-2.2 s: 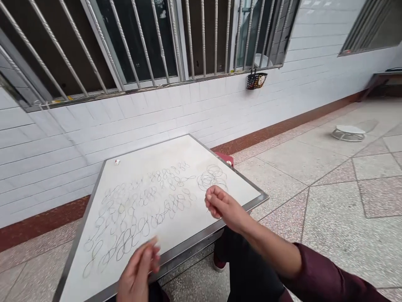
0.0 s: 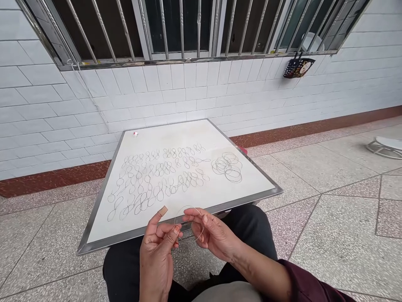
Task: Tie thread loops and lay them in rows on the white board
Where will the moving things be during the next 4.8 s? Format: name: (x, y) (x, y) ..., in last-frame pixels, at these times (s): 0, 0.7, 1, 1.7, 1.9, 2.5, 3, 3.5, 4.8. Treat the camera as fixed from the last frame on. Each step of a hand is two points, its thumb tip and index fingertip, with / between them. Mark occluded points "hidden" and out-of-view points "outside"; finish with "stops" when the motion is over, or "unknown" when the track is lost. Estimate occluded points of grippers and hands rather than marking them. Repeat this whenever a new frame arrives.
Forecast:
thin thread loop: (192, 226) (200, 230) (196, 233) (194, 232) (193, 230) (191, 228) (186, 221) (181, 221) (181, 223)
left hand: (177, 225)/(165, 209) (193, 230)/(180, 211) (197, 235)/(186, 214) (196, 236)/(184, 209) (194, 236)/(184, 210) (191, 231)/(177, 209) (187, 228)/(185, 211) (186, 224)/(172, 211) (182, 224)/(171, 209)
right hand: (203, 215)/(186, 213) (207, 234)/(185, 215) (198, 237)/(184, 218) (193, 239)/(195, 227) (189, 235)/(193, 228) (190, 229)/(191, 227) (190, 225)/(189, 224) (188, 225)/(187, 220) (187, 229)/(187, 234)

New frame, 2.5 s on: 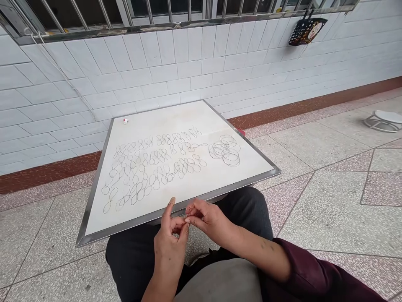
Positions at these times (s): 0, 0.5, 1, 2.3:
thin thread loop: (187, 218) (182, 211) (177, 211) (177, 214)
left hand: (187, 221)/(172, 199) (183, 218)/(180, 201) (182, 214)/(167, 201) (177, 216)/(166, 200)
right hand: (186, 219)/(187, 217) (186, 214)/(185, 214) (184, 215)/(183, 209) (183, 220)/(184, 224)

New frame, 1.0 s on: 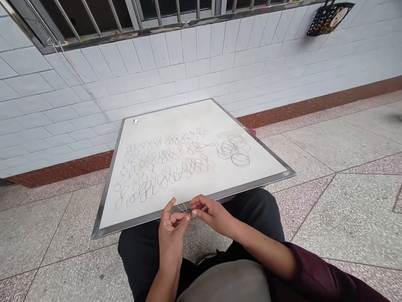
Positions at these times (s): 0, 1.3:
right hand: (191, 214)/(190, 209) (190, 219)/(191, 223)

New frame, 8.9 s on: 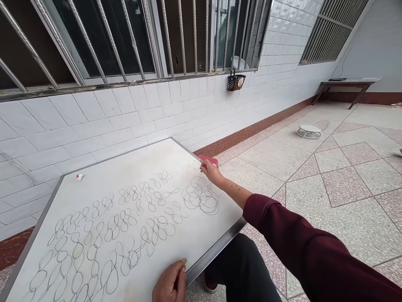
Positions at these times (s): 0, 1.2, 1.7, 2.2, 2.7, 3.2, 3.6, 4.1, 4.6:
thin pale thread loop: (200, 172) outside outside outside outside outside outside outside outside
right hand: (202, 166)/(202, 167) outside outside outside outside outside outside outside outside

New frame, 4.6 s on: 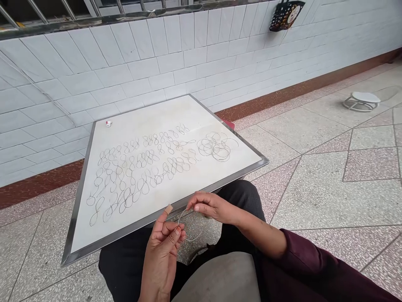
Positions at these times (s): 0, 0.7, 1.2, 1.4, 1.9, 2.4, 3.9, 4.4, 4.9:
thin pale thread loop: (189, 226) (191, 234) (193, 233) (192, 234) (192, 236) (191, 229) (190, 227) (188, 222) (187, 220)
left hand: (180, 227)/(170, 208) (181, 226)/(162, 206) (189, 226)/(173, 207) (191, 227)/(176, 208) (191, 231)/(178, 207) (189, 229)/(178, 206) (192, 231)/(179, 208) (188, 230)/(179, 207) (185, 230)/(181, 207)
right hand: (192, 212)/(187, 213) (202, 223)/(177, 209) (193, 230)/(177, 212) (190, 232)/(178, 214) (190, 236)/(185, 221) (187, 234)/(189, 222) (187, 235)/(191, 224) (185, 230)/(191, 221) (183, 223)/(190, 219)

